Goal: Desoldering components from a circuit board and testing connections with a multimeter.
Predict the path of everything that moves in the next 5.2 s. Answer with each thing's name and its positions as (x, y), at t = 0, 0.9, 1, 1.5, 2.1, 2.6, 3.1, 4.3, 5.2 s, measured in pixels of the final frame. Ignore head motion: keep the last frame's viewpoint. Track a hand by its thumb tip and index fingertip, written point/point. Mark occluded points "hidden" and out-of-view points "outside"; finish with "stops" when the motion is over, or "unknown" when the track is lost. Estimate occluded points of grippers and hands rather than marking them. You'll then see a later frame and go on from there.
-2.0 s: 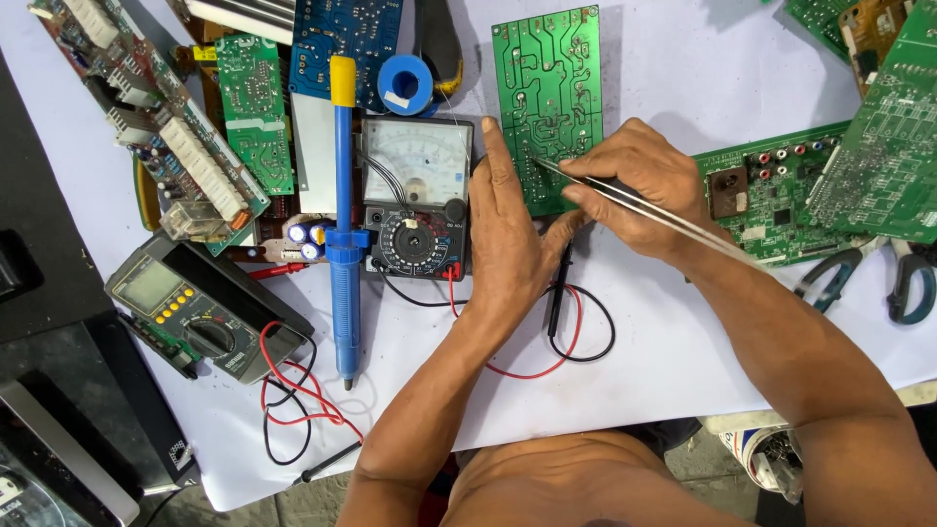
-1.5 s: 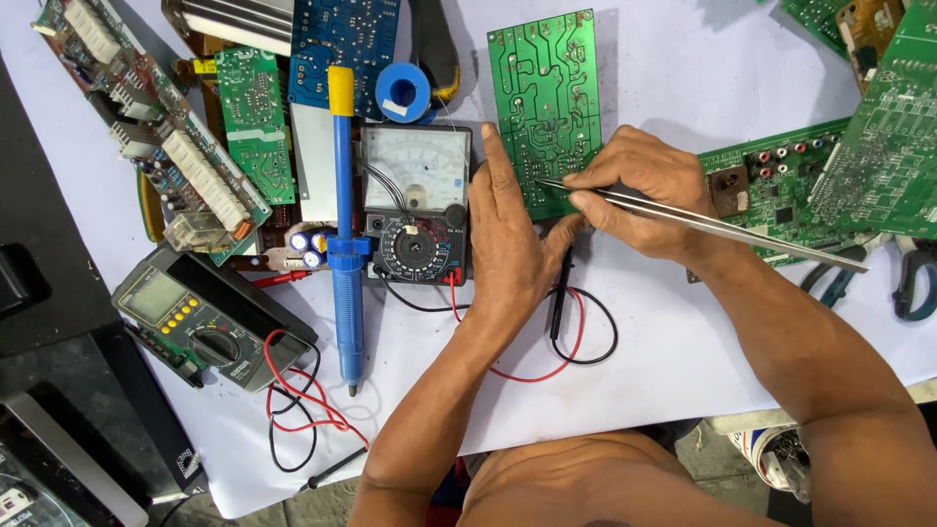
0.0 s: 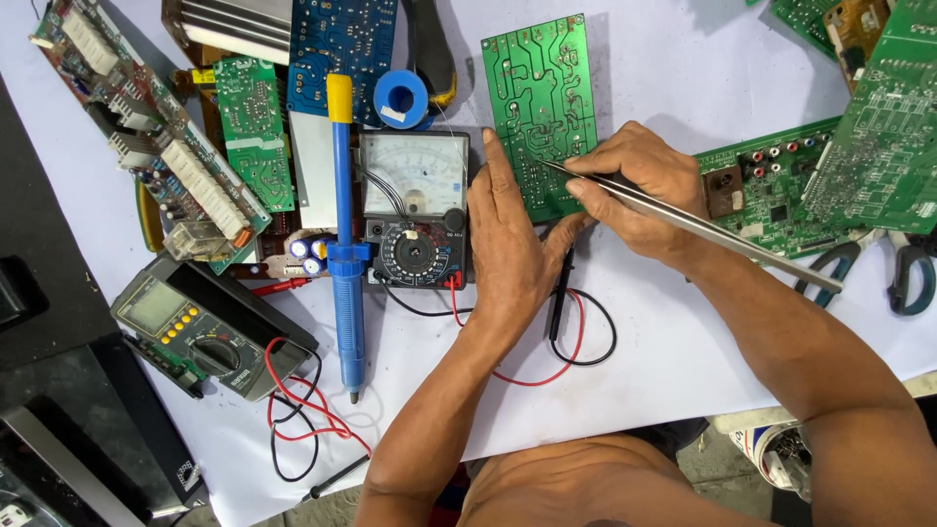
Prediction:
long metal tweezers: (688, 222) (705, 226) (679, 235) (672, 246) (676, 242) (701, 253) (718, 239) (711, 231) (686, 238)
right hand: (572, 178)/(572, 168) (566, 210)/(567, 207) (564, 201)/(561, 194) (559, 205)/(561, 192) (566, 197)/(566, 189) (578, 198)/(580, 196) (585, 185)/(586, 183) (582, 187)/(583, 180) (589, 170)/(590, 167)

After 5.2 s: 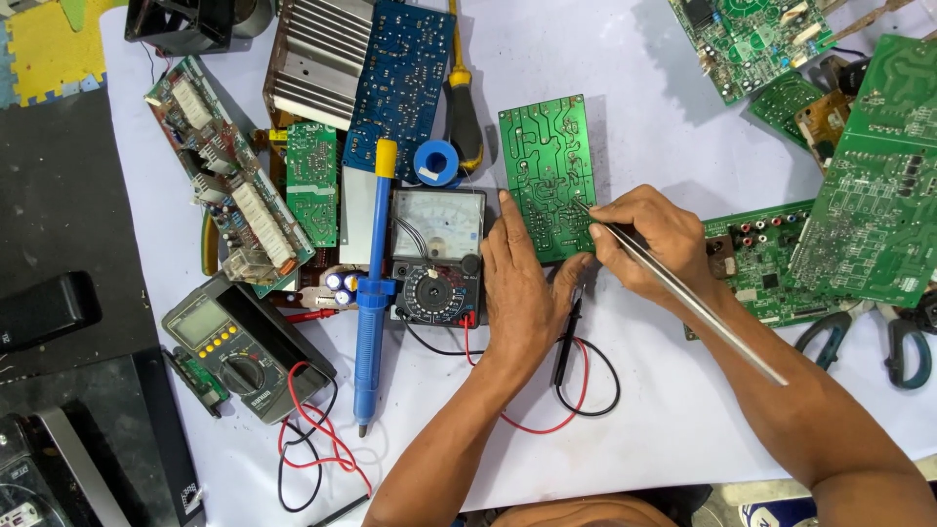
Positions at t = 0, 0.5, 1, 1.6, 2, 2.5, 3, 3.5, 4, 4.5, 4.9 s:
long metal tweezers: (679, 290) (697, 287) (710, 282) (676, 287) (673, 293) (674, 289) (669, 288) (666, 281) (684, 274) (669, 282) (669, 294)
green rectangular circuit board: (549, 179) (550, 176) (551, 175) (549, 178) (550, 183) (554, 184) (556, 182) (555, 179) (556, 196) stops
left hand: (588, 255)/(501, 195) (587, 254)/(502, 195) (588, 253)/(502, 193) (586, 255)/(502, 195) (584, 259)/(504, 198) (580, 262)/(509, 198) (579, 261)/(510, 198) (575, 260)/(508, 198) (600, 273)/(504, 200) (599, 273)/(512, 201) (586, 272)/(511, 204)
right hand: (594, 227)/(595, 225) (593, 224)/(595, 223) (605, 222)/(606, 225) (586, 231)/(584, 224) (585, 236)/(584, 227) (575, 247)/(574, 235) (572, 247)/(568, 237) (567, 244)/(566, 231) (575, 236)/(575, 224) (583, 223)/(583, 213) (572, 246)/(569, 239)

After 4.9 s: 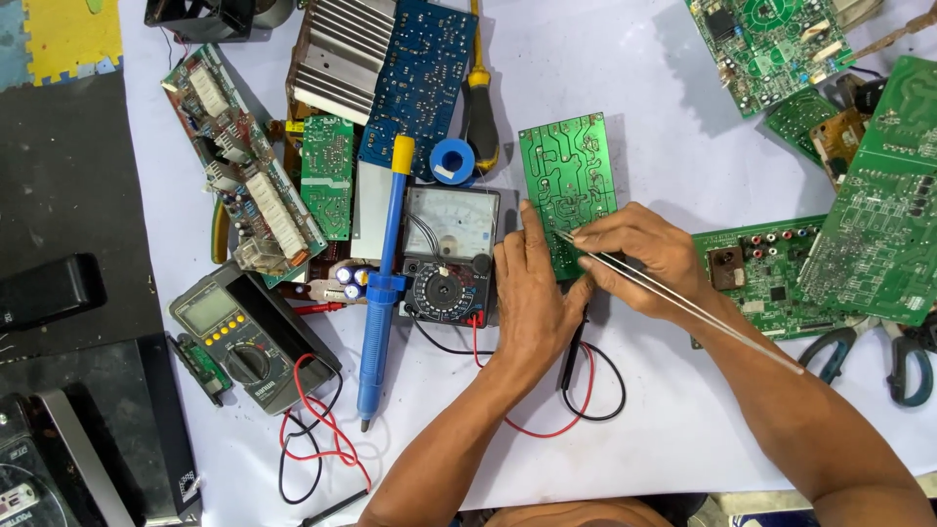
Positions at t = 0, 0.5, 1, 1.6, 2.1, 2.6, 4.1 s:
long metal tweezers: (678, 299) (677, 296) (671, 299) (682, 296) (695, 282) (764, 298) (668, 191)
black multimeter probe: (572, 353) (572, 353) (572, 353) (572, 353) (572, 353) (572, 353) (642, 327)
left hand: (593, 275)/(522, 204) (584, 265)/(514, 202) (584, 263)/(518, 200) (584, 265)/(518, 201) (589, 262)/(519, 199) (567, 269)/(517, 210) (503, 399)/(492, 364)
right hand: (582, 247)/(580, 240) (579, 252)/(578, 243) (576, 249)/(574, 240) (578, 253)/(577, 246) (588, 245)/(587, 238) (658, 202)/(655, 193) (611, 313)/(619, 309)

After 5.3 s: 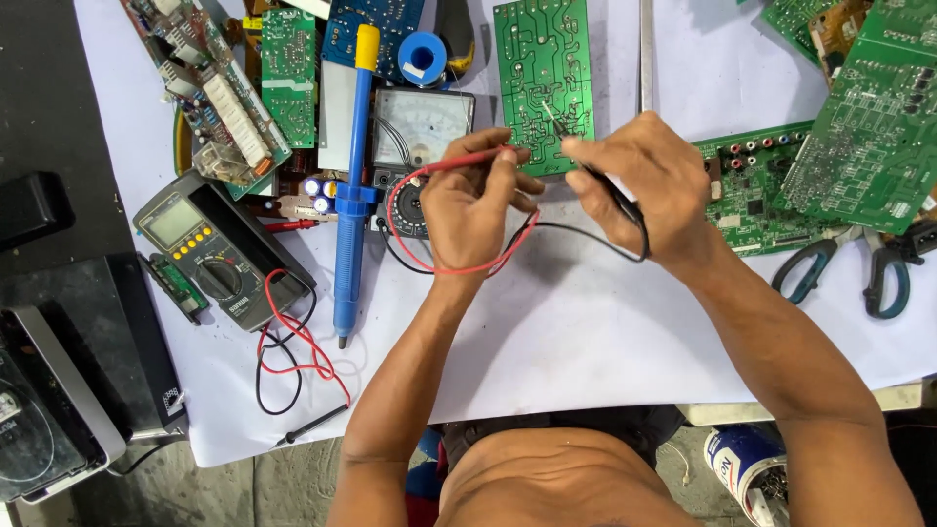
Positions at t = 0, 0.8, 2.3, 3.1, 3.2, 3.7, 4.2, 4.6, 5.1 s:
black multimeter probe: (603, 183) (497, 164) (589, 157) (590, 157) (591, 154) (591, 151) (592, 151) (591, 143) (599, 140)
red multimeter probe: (471, 158) (466, 202) (478, 143) (483, 144) (481, 144) (489, 145) stops
left hand: (506, 162)/(513, 149) (518, 223)/(534, 235) (504, 133)/(503, 126) (503, 137)/(505, 128) (504, 137)/(505, 129) (511, 135)/(510, 121) stops
right hand: (567, 191)/(565, 158) (492, 180)/(499, 183) (546, 153)/(547, 133) (547, 154)/(548, 136) (548, 153)/(548, 136) (550, 142)/(556, 128) (549, 141)/(554, 123) (551, 134)/(556, 116) (555, 134)/(560, 119)

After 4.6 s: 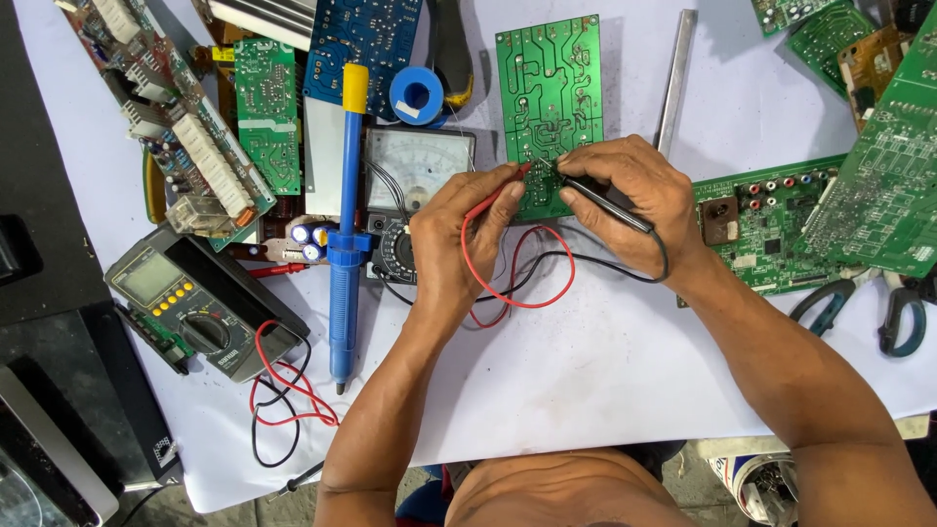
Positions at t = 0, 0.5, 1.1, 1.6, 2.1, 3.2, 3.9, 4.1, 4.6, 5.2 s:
green rectangular circuit board: (550, 117) (550, 117) (550, 117) (550, 117) (550, 117) (550, 117) (547, 130) (538, 136) stops
black multimeter probe: (605, 205) (614, 201) (617, 204) (623, 204) (636, 200) (647, 200) (641, 196) (645, 197) (649, 199) (651, 190)
red multimeter probe: (495, 195) (492, 197) (502, 197) (507, 200) (511, 198) (510, 200) (504, 204) (505, 205) (513, 207) (514, 204)
left hand: (519, 185)/(517, 164) (514, 187)/(516, 169) (525, 188)/(523, 167) (530, 194)/(529, 171) (531, 191)/(529, 168) (530, 195)/(533, 172) (527, 197)/(528, 184) (531, 202)/(531, 187) stops
right hand: (560, 188)/(566, 169) (564, 188)/(570, 172) (567, 187)/(577, 171) (575, 184)/(584, 171) (587, 180)/(593, 169) (596, 180)/(599, 175) (591, 183)/(593, 166) (593, 189)/(588, 174) (598, 192)/(591, 179) (602, 184)/(597, 171)

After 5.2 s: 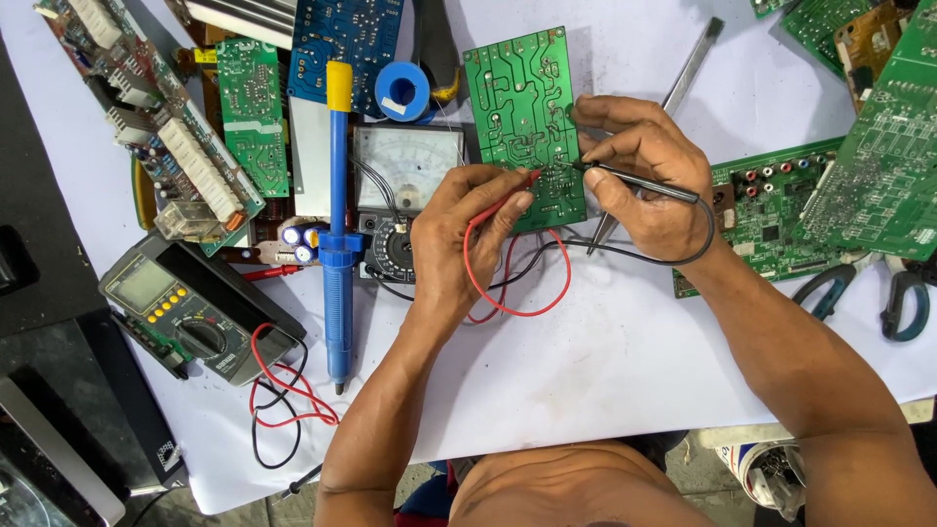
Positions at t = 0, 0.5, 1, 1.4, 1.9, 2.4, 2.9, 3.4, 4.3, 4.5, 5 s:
black multimeter probe: (641, 181) (646, 178) (649, 179) (654, 178) (660, 172) (663, 167) (650, 174) (642, 179) (630, 187) (634, 188) (626, 196)
left hand: (525, 198)/(524, 176) (537, 199)/(536, 173) (538, 203)/(539, 180) (537, 205)/(538, 185) (539, 209)/(539, 188) (535, 206)/(538, 188) (529, 198)/(533, 177) (522, 194)/(526, 173) (517, 193)/(515, 167) stops
right hand: (591, 176)/(586, 163) (595, 162)/(595, 152) (597, 170)/(593, 163) (598, 169)/(596, 164) (603, 177)/(601, 175) (601, 175)/(598, 170) (595, 170)/(593, 160) (589, 171)/(588, 159) (580, 170)/(581, 160) stops

